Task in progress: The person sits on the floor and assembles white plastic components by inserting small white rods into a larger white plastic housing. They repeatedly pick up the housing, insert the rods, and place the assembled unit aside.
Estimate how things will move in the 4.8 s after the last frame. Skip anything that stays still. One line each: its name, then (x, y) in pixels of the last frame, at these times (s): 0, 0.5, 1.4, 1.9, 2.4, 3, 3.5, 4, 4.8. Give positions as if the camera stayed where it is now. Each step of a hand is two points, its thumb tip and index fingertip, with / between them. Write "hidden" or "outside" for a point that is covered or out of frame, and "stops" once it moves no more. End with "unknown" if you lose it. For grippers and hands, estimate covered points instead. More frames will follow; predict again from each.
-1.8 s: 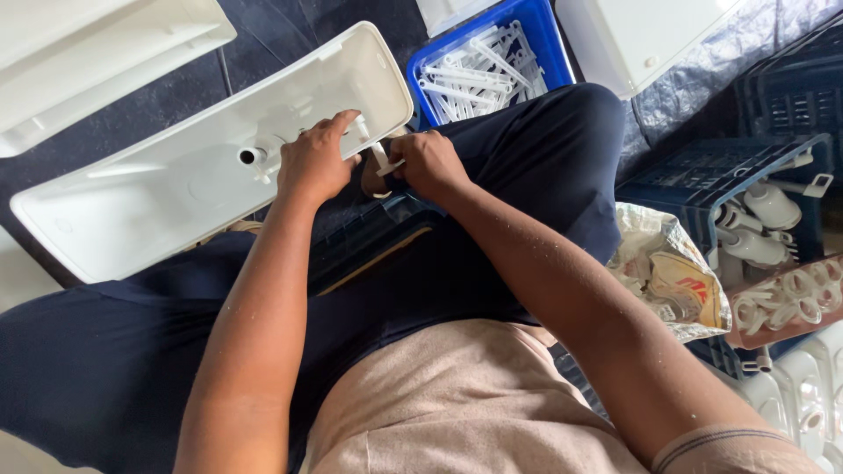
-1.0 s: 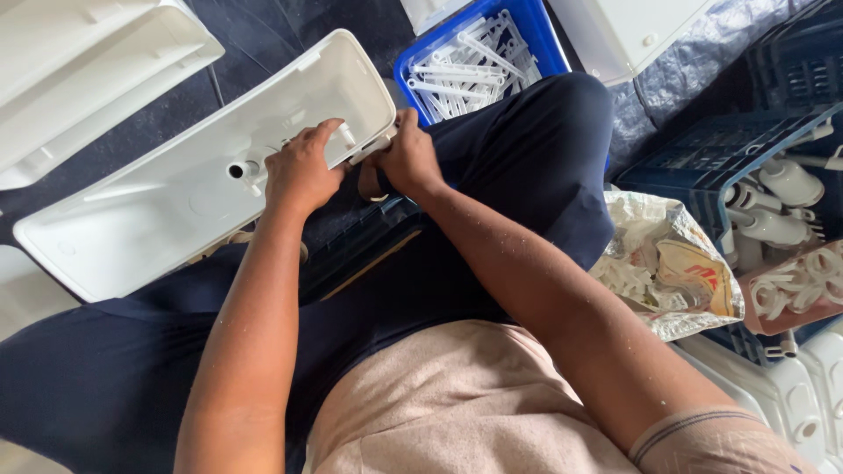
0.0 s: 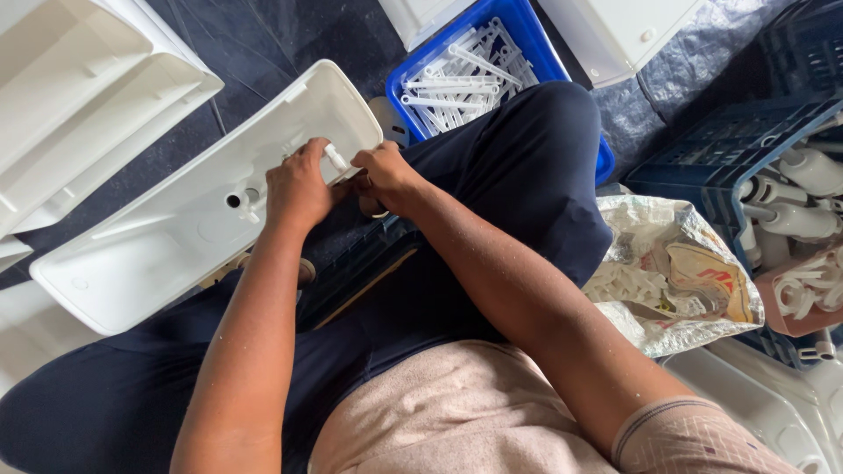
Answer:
white plastic cistern tank: (211, 200) (213, 196) (211, 190) (216, 193) (260, 186) (261, 171) (263, 174) (286, 133) (286, 145)
left hand: (349, 183)/(328, 145) (342, 179)/(328, 145) (347, 182)/(329, 142) (348, 184)/(338, 151) (338, 198)/(315, 165) (340, 181)/(323, 181) (356, 175)/(337, 149) (333, 183)/(303, 152) (334, 186)/(299, 166)
right hand: (354, 157)/(356, 158) (349, 161)/(351, 163) (349, 162)/(348, 160) (355, 164)/(362, 156) (522, 84)/(539, 46) (498, 199)/(499, 188) (526, 162)/(535, 161) (389, 119)/(386, 86) (324, 134)/(322, 154)

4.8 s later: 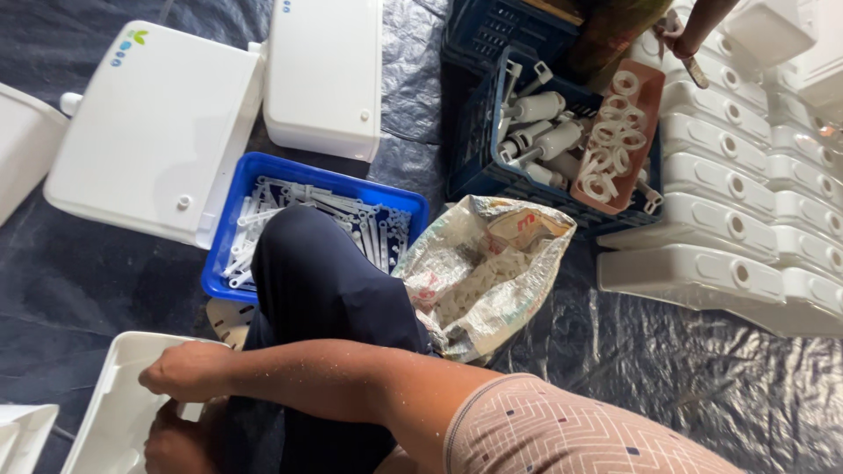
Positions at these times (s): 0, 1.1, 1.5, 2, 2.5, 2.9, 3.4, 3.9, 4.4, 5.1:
white plastic cistern tank: (138, 415) outside outside outside outside outside outside outside outside outside
left hand: (221, 401)/(179, 410) (242, 381)/(191, 379) (224, 364)/(181, 365) (230, 365)/(185, 366) (222, 361)/(197, 358) (235, 360)/(197, 361) (223, 354)/(208, 359) (207, 373)/(191, 362) (208, 368)/(203, 360) (198, 386)/(185, 376)
right hand: (157, 386)/(170, 400) (186, 382)/(172, 377) (226, 349)/(194, 352) (230, 359)/(188, 348) (234, 363)/(208, 339) (237, 373)/(210, 342) (237, 358)/(211, 338) (227, 364)/(204, 348) (233, 366)/(211, 340) (212, 375)/(188, 362)

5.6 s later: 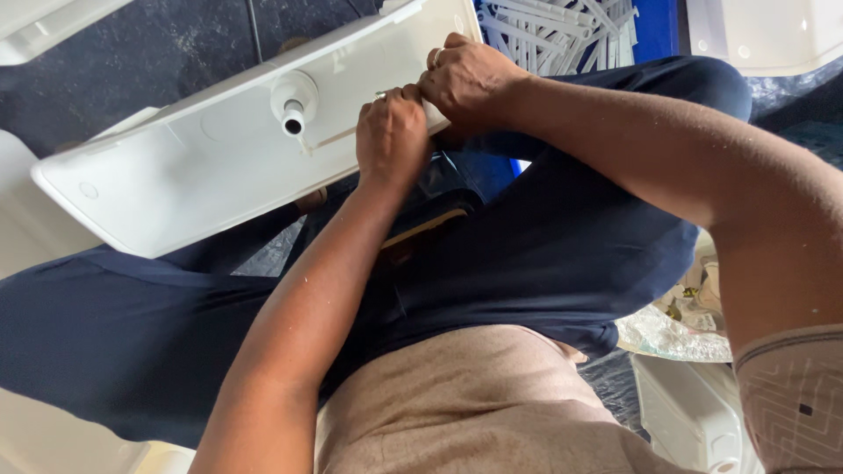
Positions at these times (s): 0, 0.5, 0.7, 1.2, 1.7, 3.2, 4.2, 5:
white plastic cistern tank: (257, 132) (249, 123) (251, 128) (269, 96) outside outside hidden hidden
left hand: (408, 111)/(411, 103) (403, 99)/(406, 116) (405, 105)/(404, 118) (321, 129)/(321, 119) (202, 121)/(173, 108) outside (399, 105)/(386, 98) (429, 168)/(412, 144)
right hand: (441, 125)/(429, 92) (424, 153)/(422, 87) (433, 150)/(436, 95) (430, 115)/(431, 77) outside outside outside outside

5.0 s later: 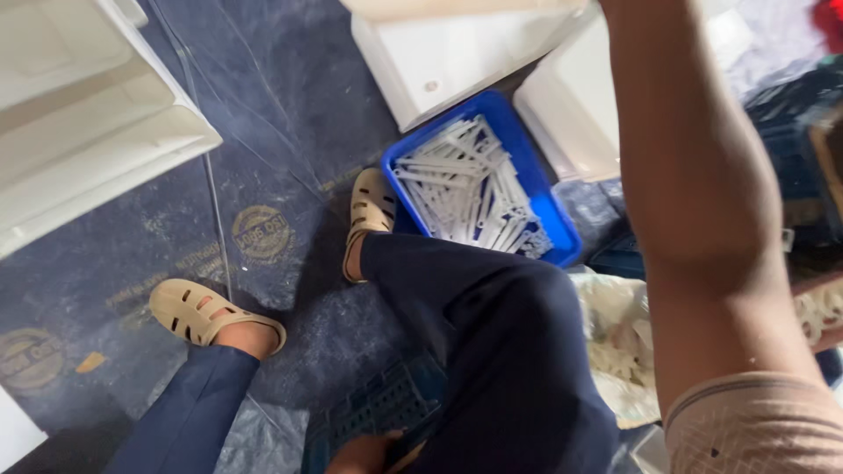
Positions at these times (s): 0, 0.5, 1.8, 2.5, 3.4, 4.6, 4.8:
white plastic cistern tank: (461, 7) (601, 160) (259, 271) (275, 288) (271, 302) (279, 289) (274, 291)
white plastic lever rod: hidden hidden hidden (556, 239) (513, 391) (566, 364) (649, 355)
woven sack of small plastic parts: (616, 345) (616, 345) (616, 345) (616, 345) (616, 345) (627, 397) (648, 400)
left hand: (385, 351)/(367, 325) (386, 341)/(374, 314) (244, 335)/(234, 329) (279, 337)/(285, 325) (259, 348)/(263, 333) (265, 330)/(258, 327) (254, 328)/(249, 326)
right hand: (491, 46)/(503, 18) (664, 246)/(656, 197) (490, 247)/(491, 249) (537, 252)/(541, 256) (550, 414)/(542, 412) (587, 396)/(576, 368) (622, 366)/(629, 341)

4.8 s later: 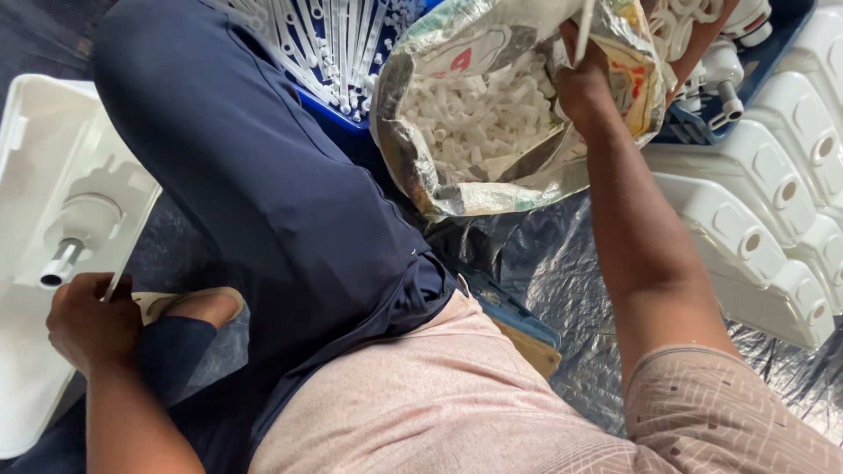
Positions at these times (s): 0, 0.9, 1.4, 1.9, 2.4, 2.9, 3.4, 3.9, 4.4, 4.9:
white plastic cistern tank: (63, 257) (67, 201) (45, 253) (67, 303) (113, 288) (106, 289) (103, 289) (106, 291) (101, 287) (82, 280)
white plastic lever rod: (585, 29) (514, 72) (507, 65) (490, 50) (229, 273) (261, 239) (259, 227) (255, 226) (271, 202) (125, 162)
white flush handle: hidden hidden hidden hidden (192, 238) (239, 202) (243, 191) (240, 191) (248, 162) (150, 221)
woven sack of small plastic parts: (514, 105) (486, 102) (424, 137) stops
left hand: (121, 287)/(115, 289) (106, 271)/(108, 267) (121, 266)/(121, 266) (138, 279)/(92, 261) (102, 269)/(105, 269) (94, 271)/(104, 276) (92, 273)/(105, 279) (93, 273)/(107, 278) (90, 269)/(100, 278) (88, 274)/(82, 275)
right hand: (555, 68)/(553, 28) (518, 106)/(509, 88) (454, 134)/(466, 114) (483, 81)/(486, 60) (186, 254)/(176, 236) (238, 224)/(229, 211) (241, 217)/(231, 204) (239, 217)/(229, 204) (247, 175)/(245, 182) (123, 177)/(86, 160)

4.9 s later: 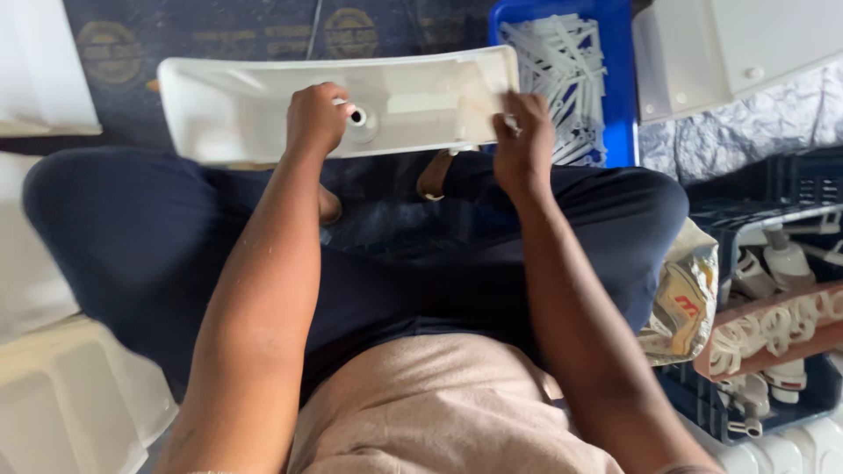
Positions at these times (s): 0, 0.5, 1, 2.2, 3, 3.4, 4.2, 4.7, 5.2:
white plastic cistern tank: (340, 105) (349, 104) (342, 91) (335, 104) (342, 102) (345, 90) (352, 86) (356, 81) (373, 81)
white plastic lever rod: (508, 122) (391, 121) (393, 121) (399, 124) (399, 124) (400, 114) (398, 110) (398, 106) (408, 107)
white flush handle: (461, 149) hidden hidden (458, 145) (463, 147) (465, 134) (473, 128) (477, 124) (480, 124)
left hand: (350, 108)/(341, 103) (357, 138)/(351, 119) (371, 132)/(361, 101) (447, 149)/(444, 103) (453, 148)/(463, 110) (456, 143)/(470, 98) (463, 142)/(472, 91) (466, 132)/(474, 93) (472, 133)/(479, 94)
right hand: (493, 123)/(493, 97) (416, 115)/(405, 115) (418, 124)/(391, 113) (452, 128)/(451, 119) (506, 129)/(475, 142) (488, 122)/(485, 136) (484, 118)/(476, 126) (483, 114)/(478, 124) (552, 108)/(556, 109)

